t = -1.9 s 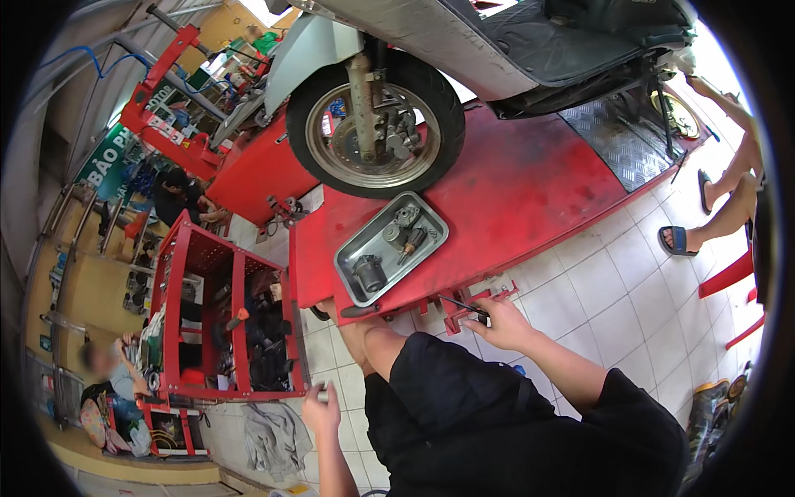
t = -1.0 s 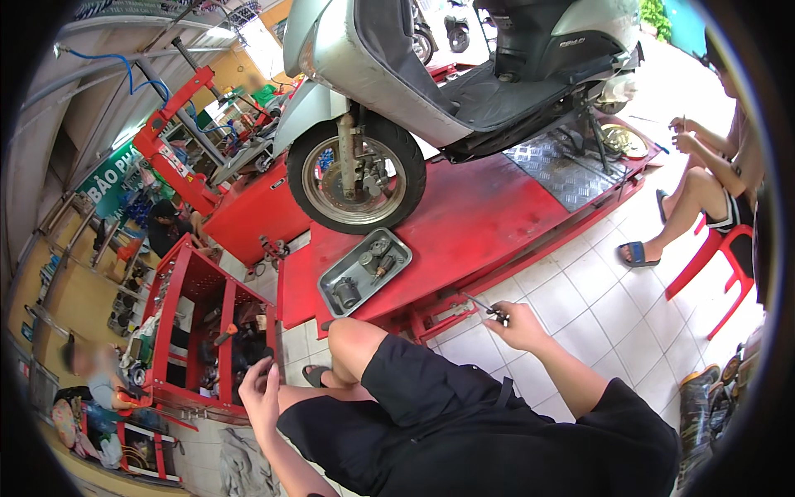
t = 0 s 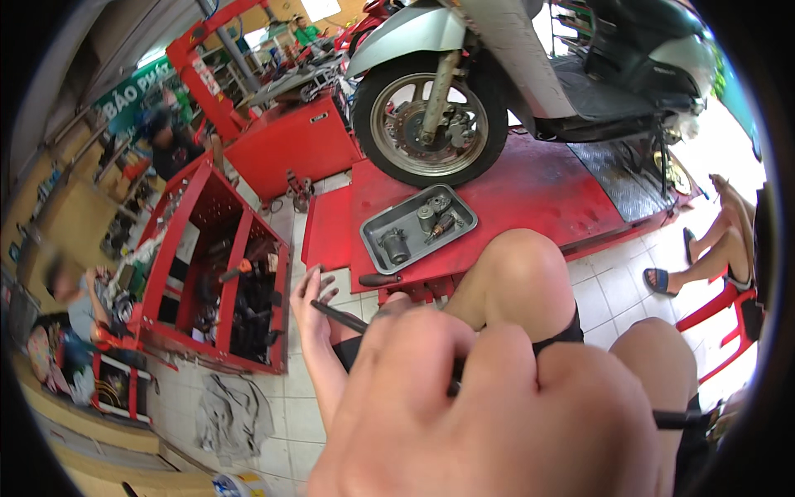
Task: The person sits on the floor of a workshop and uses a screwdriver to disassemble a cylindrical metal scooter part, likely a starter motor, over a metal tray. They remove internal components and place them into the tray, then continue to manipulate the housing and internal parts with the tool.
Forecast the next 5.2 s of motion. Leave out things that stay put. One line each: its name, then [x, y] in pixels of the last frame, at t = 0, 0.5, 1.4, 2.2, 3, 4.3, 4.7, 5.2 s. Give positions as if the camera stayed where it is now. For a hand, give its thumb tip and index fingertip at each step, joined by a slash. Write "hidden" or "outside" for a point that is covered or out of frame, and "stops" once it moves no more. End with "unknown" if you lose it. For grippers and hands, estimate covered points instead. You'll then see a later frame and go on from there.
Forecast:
long black screwdriver: [497, 376] [484, 285] [476, 248] [449, 236] [474, 177] [495, 176] [480, 202] [473, 215]
cylindrical metal motor housing: [426, 217] [426, 217] [426, 217] [425, 221] hidden [443, 209] [447, 217] [446, 217]
motor armature with shaft: [442, 226] [442, 226] [442, 226] hidden hidden [460, 185] [447, 194] [444, 198]
left hand: [314, 271]/[319, 267] [324, 268]/[324, 261] [410, 234]/[426, 207] [407, 228]/[422, 205] [422, 235]/[414, 229] [457, 215]/[447, 203] [457, 226]/[448, 216] [463, 225]/[455, 211]
right hand: [376, 379]/[331, 376] [486, 295]/[498, 297] [475, 261]/[476, 254] [440, 237]/[442, 239] [470, 180]/[473, 178] [475, 168]/[475, 173] [455, 188]/[455, 188] [450, 208]/[449, 201]

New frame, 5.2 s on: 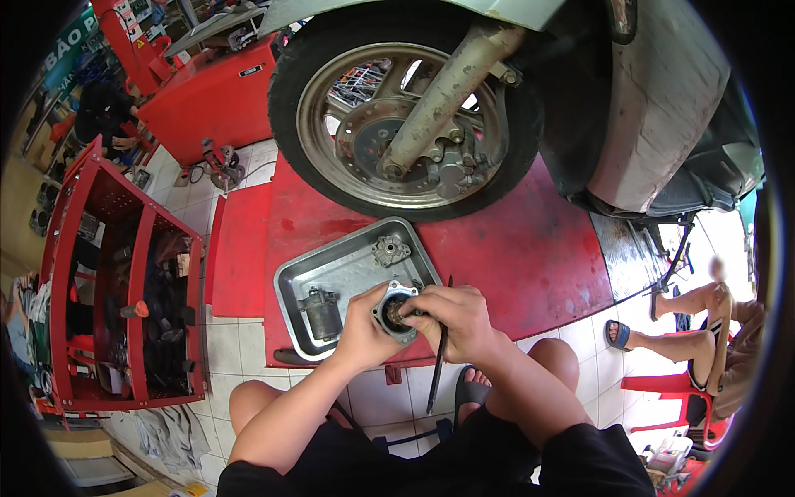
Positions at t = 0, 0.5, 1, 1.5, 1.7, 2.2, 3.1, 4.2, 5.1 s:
long black screwdriver: [441, 345] [436, 354] [431, 370] [417, 364] [410, 371] [414, 373] [406, 263] [417, 279] [408, 342]
cylindrical metal motor housing: [396, 313] [390, 319] [385, 334] [369, 335] [371, 340] [373, 349] [302, 284] [346, 310] [361, 326]
motor armature with shaft: [399, 312] [392, 319] [385, 333] [374, 336] [376, 340] [376, 350] [298, 271] [357, 305] hidden
cast metal motor end cap: [390, 250] [390, 250] [390, 250] [390, 250] [390, 250] [390, 250] [388, 250] [378, 289] [372, 329]
left hand: [420, 326]/[411, 299] [412, 327]/[402, 298] [406, 344]/[396, 311] [391, 355]/[389, 316] [392, 357]/[389, 320] [390, 362]/[385, 337] [330, 283]/[315, 271] [345, 324]/[336, 310] [383, 335]/[370, 313]
right hand: [405, 321]/[408, 309] [402, 332]/[403, 322] [394, 360]/[393, 338] [383, 356]/[389, 334] [380, 361]/[389, 342] [380, 363]/[385, 348] [388, 274]/[399, 234] [396, 291]/[378, 269] [392, 350]/[369, 309]

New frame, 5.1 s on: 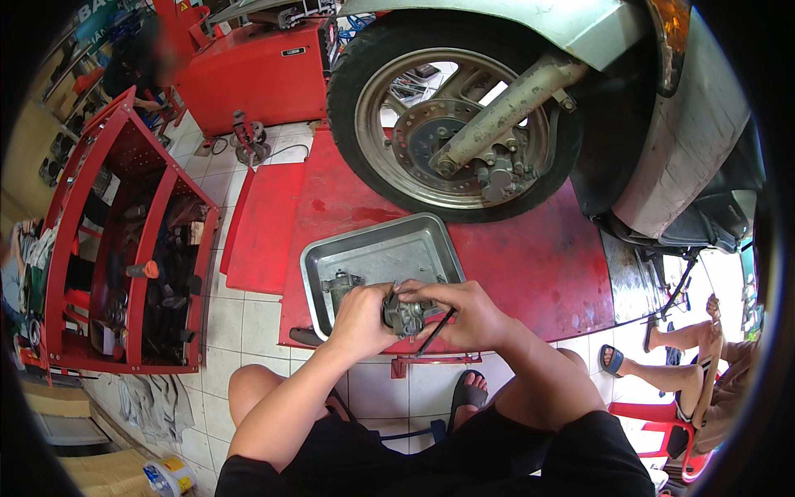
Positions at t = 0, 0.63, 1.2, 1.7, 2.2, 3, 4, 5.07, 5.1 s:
long black screwdriver: [437, 331] [438, 333] [442, 328] [437, 336] [449, 309] [445, 289] stops
cast metal motor end cap: [405, 313] [404, 314] [410, 312] [409, 304] [415, 298] [408, 299] stops
left hand: [408, 323]/[397, 300] [401, 327]/[399, 297] [405, 326]/[405, 304] [404, 310]/[402, 283] [398, 306]/[403, 277] [389, 308]/[395, 278] [387, 309]/[394, 282] stops
right hand: [419, 337]/[404, 293] [416, 344]/[408, 291] [420, 343]/[415, 289] [401, 340]/[423, 278] [405, 323]/[425, 282] [405, 325]/[422, 289] stops

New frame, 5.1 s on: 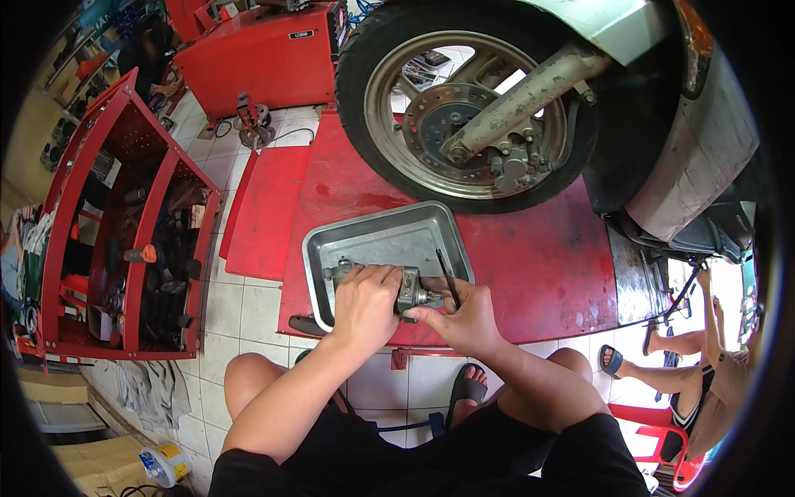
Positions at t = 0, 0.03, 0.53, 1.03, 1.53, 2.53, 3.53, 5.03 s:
long black screwdriver: [448, 280] [448, 280] [446, 279] [455, 267] [481, 258] [459, 287] [471, 265] [450, 267]
cylindrical metal motor housing: [394, 290] [394, 289] [393, 290] [383, 287] [395, 296] [425, 301] [420, 303] [395, 287]
cast metal motor end cap: [415, 291] [415, 291] [414, 291] [402, 278] [395, 268] [428, 267] [415, 275] [383, 269]
left hand: [388, 301]/[397, 275] [389, 301]/[397, 275] [389, 302]/[397, 276] [401, 300]/[395, 273] [424, 294]/[417, 273] [399, 252]/[428, 274] [392, 248]/[434, 254] [350, 245]/[393, 245]
right hand: [409, 315]/[426, 285] [409, 315]/[426, 285] [409, 314]/[426, 286] [419, 290]/[428, 269] [448, 270]/[446, 268] [442, 277]/[448, 259] [432, 268]/[431, 275] [436, 269]/[434, 266]

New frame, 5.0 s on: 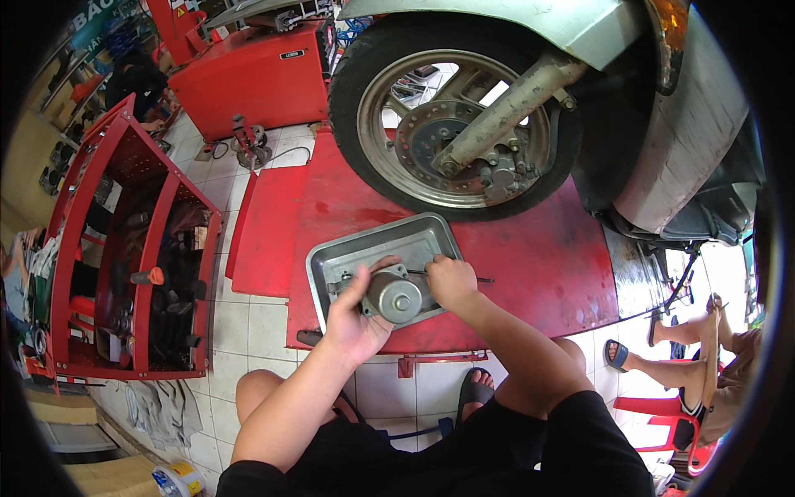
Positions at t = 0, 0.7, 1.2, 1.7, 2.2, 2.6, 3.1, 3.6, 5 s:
long black screwdriver: [450, 276] [441, 283] [433, 287] [433, 283] [463, 229] [438, 332] [429, 339] [427, 331] [479, 279]
cylindrical metal motor housing: [396, 298] [433, 359] [419, 346] [430, 342] [415, 339] [430, 351] [428, 360] [427, 363] [419, 354]
cast metal motor end cap: [384, 282] [425, 327] [412, 316] [416, 314] [400, 311] [413, 321] [420, 325] [420, 335] [415, 324]
left hand: [351, 261]/[392, 258] [442, 350]/[452, 315] [428, 333]/[429, 299] [448, 341]/[444, 298] [435, 338]/[419, 289] [450, 343]/[438, 315] [449, 354]/[431, 322] [447, 360]/[435, 325] [437, 351]/[420, 312]
right hand: [436, 279]/[434, 275] [434, 290]/[434, 285] [419, 298]/[415, 290] [431, 293]/[426, 286] [445, 258]/[447, 253] [431, 321]/[419, 311] [439, 337]/[429, 327] [432, 344]/[424, 326] [473, 292]/[466, 283]

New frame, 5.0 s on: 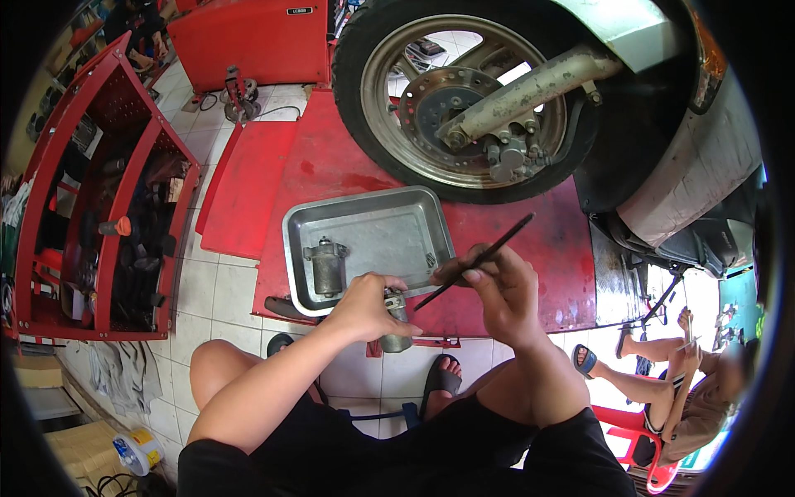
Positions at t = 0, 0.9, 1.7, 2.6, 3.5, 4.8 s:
long black screwdriver: [475, 261] [477, 261] [467, 296] [457, 306] [453, 319] [394, 286]
cylindrical metal motor housing: [395, 334] [395, 335] [394, 340] [397, 349] [399, 354] [408, 291]
cast metal motor end cap: [394, 302] [395, 302] [397, 307] [402, 319] [402, 322] [379, 266]
left hand: [414, 333]/[399, 290] [415, 334]/[401, 294] [412, 340]/[403, 301] [417, 349]/[406, 312] [419, 349]/[407, 313] [410, 267]/[399, 260]
right hand: [466, 274]/[460, 263] [477, 275]/[450, 260] [436, 310]/[425, 301] [422, 324]/[426, 299] [430, 328]/[419, 318] [398, 310]/[423, 258]

